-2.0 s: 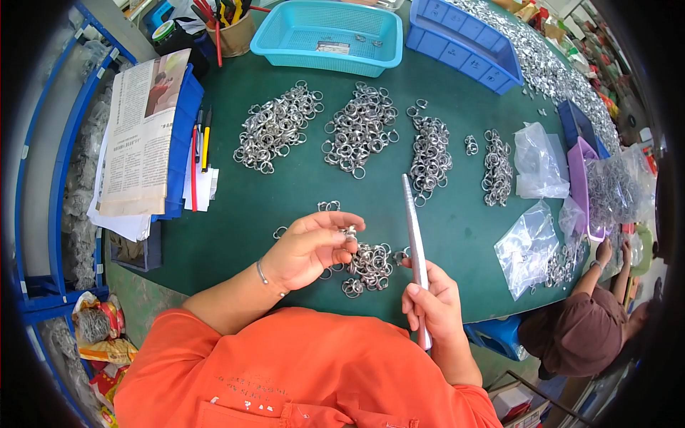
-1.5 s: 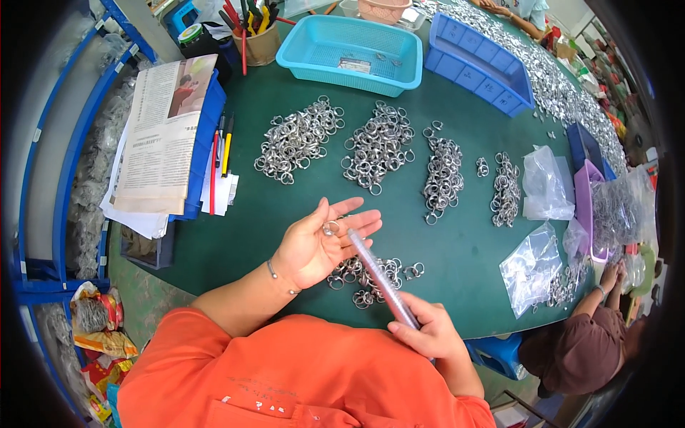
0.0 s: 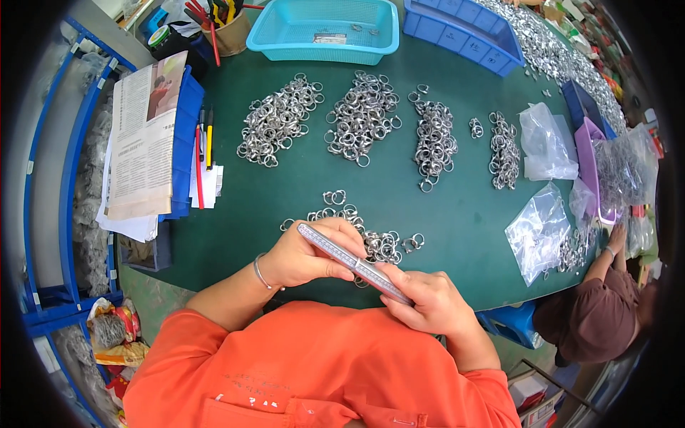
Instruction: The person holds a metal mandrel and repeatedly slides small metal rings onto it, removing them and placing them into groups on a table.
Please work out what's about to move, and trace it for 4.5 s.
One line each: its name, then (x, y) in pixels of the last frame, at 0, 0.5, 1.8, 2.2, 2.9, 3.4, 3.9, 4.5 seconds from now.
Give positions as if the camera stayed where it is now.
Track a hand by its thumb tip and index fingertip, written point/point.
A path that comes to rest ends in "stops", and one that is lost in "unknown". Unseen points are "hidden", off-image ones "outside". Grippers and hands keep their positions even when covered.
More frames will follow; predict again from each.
tapered metal mandrel: (355, 264) (375, 238) (452, 178) (435, 186) (414, 197) (402, 200) (404, 199) (401, 193)
small silver ring: (356, 264) (330, 187) hidden hidden hidden hidden hidden hidden
small silver ring: hidden hidden (351, 224) (357, 233) (361, 228) (377, 247) stops
left hand: (352, 282)/(361, 256) (338, 190)/(341, 189) (348, 226)/(351, 210) (345, 226)/(340, 214) (357, 233)/(358, 218) (367, 247)/(367, 237) stops
right hand: (392, 297)/(382, 263) (396, 288)/(388, 248) (434, 199)/(439, 166) (419, 213)/(422, 178) (396, 235)/(404, 200) (379, 252)/(389, 213) stops

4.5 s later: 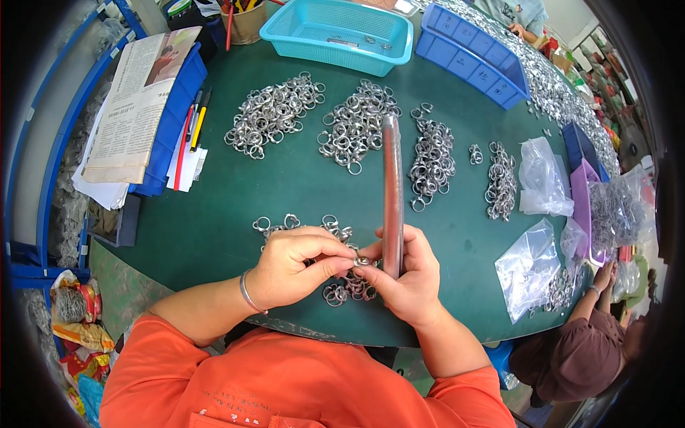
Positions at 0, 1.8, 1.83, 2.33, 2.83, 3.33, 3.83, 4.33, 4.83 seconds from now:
tapered metal mandrel: (393, 205) (393, 212) (402, 208) (435, 208) (431, 206) (418, 204) (413, 208) (407, 209) (393, 211)
small silver ring: (362, 262) (339, 233) (340, 224) (346, 49) (349, 33) stops
left hand: (346, 263)/(349, 254) (336, 228)/(337, 218) (338, 216)/(339, 207) (333, 29)/(336, 29) (285, 255)/(289, 215) (322, 236)/(331, 220) (329, 254)/(342, 240) (343, 230)/(349, 222) (347, 239)/(350, 233)
right hand: (358, 267)/(379, 231) (365, 259)/(381, 229) (371, 257)/(388, 228) (399, 233)/(415, 211) (396, 234)/(409, 212) (388, 228)/(400, 206) (385, 231)/(396, 210) (377, 246)/(390, 219) (367, 259)/(382, 228)

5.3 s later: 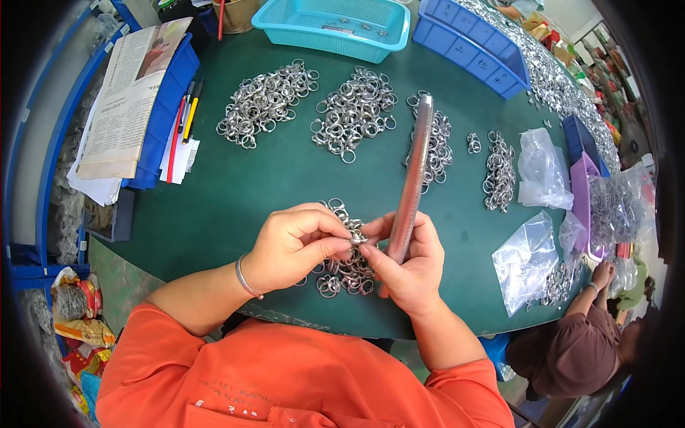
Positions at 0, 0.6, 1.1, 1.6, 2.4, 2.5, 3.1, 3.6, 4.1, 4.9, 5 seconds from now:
tapered metal mandrel: (410, 196) (415, 196) (409, 202) (408, 201) (354, 215) (347, 219) (335, 223) stops
small silver ring: (359, 242) (356, 243) (357, 243) (357, 243) (296, 163) (297, 161) (332, 218) (329, 221) (325, 212) (291, 176) (297, 184)
left hand: (343, 242)/(348, 238) (340, 237)/(348, 232) (339, 244)/(344, 237) (344, 252)/(349, 241) (285, 162)/(293, 157) (282, 164)/(287, 155) (325, 234)/(330, 193) (327, 235)/(331, 208) (324, 233)/(326, 200) (285, 183)/(294, 161) (295, 200)/(303, 170)
right hand: (367, 247)/(387, 214) (366, 251)/(388, 219) (372, 242)/(386, 220) (369, 245)/(382, 223) (362, 257)/(366, 236) (361, 258)/(363, 233) (356, 263)/(362, 231) (353, 270)/(355, 238) (356, 264)/(362, 232) stops

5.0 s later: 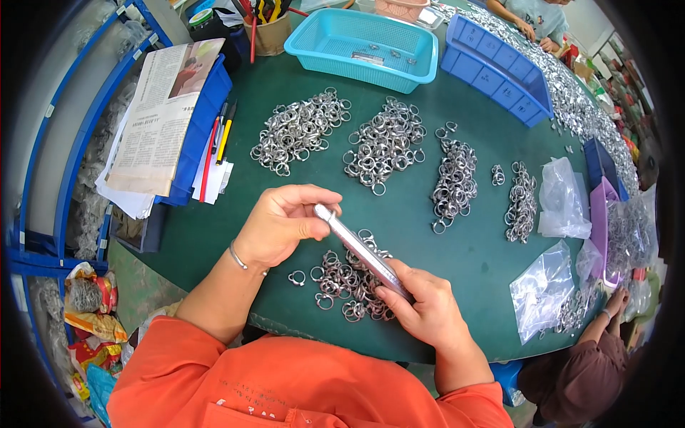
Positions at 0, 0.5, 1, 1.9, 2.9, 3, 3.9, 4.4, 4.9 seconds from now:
tapered metal mandrel: (364, 253) (358, 258) (385, 235) (445, 226) (431, 228) (425, 229) (436, 231) stops
small silver ring: (330, 215) (355, 255) (318, 155) hidden hidden hidden hidden hidden hidden
left hand: (328, 230)/(336, 202) (349, 273)/(361, 246) (324, 162)/(334, 160) (347, 262)/(346, 254) (377, 274)/(381, 247) (377, 276)/(380, 252) (379, 280)/(380, 272) (378, 279)/(381, 270) (377, 275)/(381, 266)
right hand: (383, 290)/(387, 262) (380, 293)/(383, 264) (398, 279)/(394, 257) (437, 244)/(431, 228) (398, 274)/(410, 237) (396, 276)/(408, 239) (394, 284)/(409, 249) (394, 283)/(411, 249) (390, 287)/(410, 256)

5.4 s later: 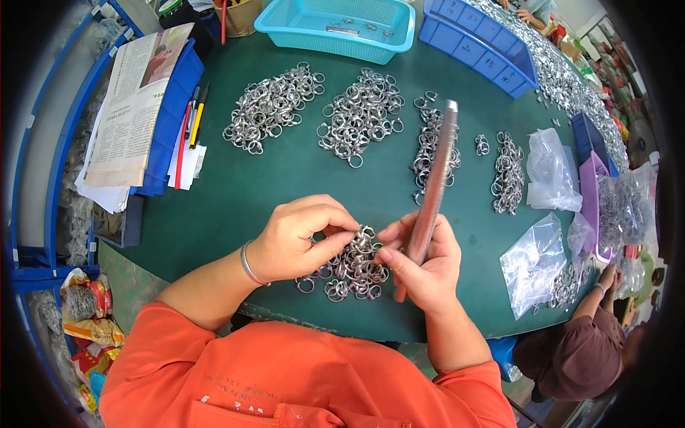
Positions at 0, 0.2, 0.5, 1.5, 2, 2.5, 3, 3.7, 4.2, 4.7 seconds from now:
tapered metal mandrel: (431, 201) (420, 203) (417, 203) (403, 208) (452, 198) (408, 201) (428, 202) (468, 267) (428, 258) (423, 252)
small silver ring: (363, 234) (366, 249) (366, 248) (363, 244) hidden hidden hidden hidden hidden hidden
small silver ring: hidden hidden hidden hidden hidden hidden hidden hidden (358, 274) (352, 293)
left hand: (350, 235)/(354, 227) (355, 246)/(358, 238) (355, 248)/(357, 242) (356, 255)/(363, 237) (350, 250)/(359, 242) (354, 235)/(356, 234) (354, 244)/(360, 235) (363, 227)/(361, 220) (340, 273)/(344, 265) (332, 290)/(336, 287)
right hand: (384, 253)/(402, 221) (377, 257)/(394, 223) (376, 255)/(392, 223) (372, 259)/(388, 233) (409, 228)/(424, 207) (376, 255)/(390, 223) (381, 256)/(400, 225) (437, 288)/(450, 271) (376, 297)/(403, 270) (361, 290)/(388, 265)

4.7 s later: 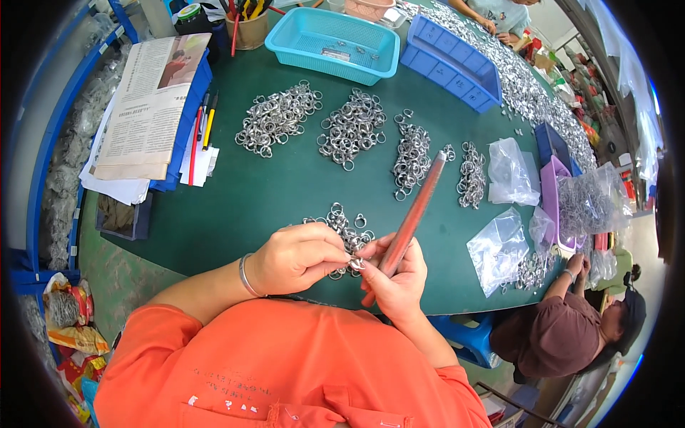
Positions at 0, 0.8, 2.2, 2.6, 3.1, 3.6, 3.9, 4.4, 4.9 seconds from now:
tapered metal mandrel: (407, 230) (396, 227) (343, 239) (352, 236) (347, 236) (348, 238) (345, 238) (340, 231) (335, 233)
small silver ring: (355, 263) (345, 259) (329, 222) (302, 178) (311, 196) (301, 191) (303, 196) (321, 206) (320, 216)
left hand: (340, 262)/(346, 256) (333, 254)/(346, 254) (326, 238)/(334, 214) (303, 187)/(309, 179) (302, 190)/(316, 184) (299, 185)/(307, 182) (297, 186)/(310, 184) (312, 209)/(320, 192) (318, 231)/(325, 210)
right hand: (362, 261)/(381, 241) (351, 261)/(370, 242) (362, 271)/(370, 243) (364, 267)/(372, 242) (361, 267)/(366, 243) (361, 266)/(365, 243) (359, 266)/(362, 243) (354, 260)/(361, 237) (350, 262)/(356, 237)

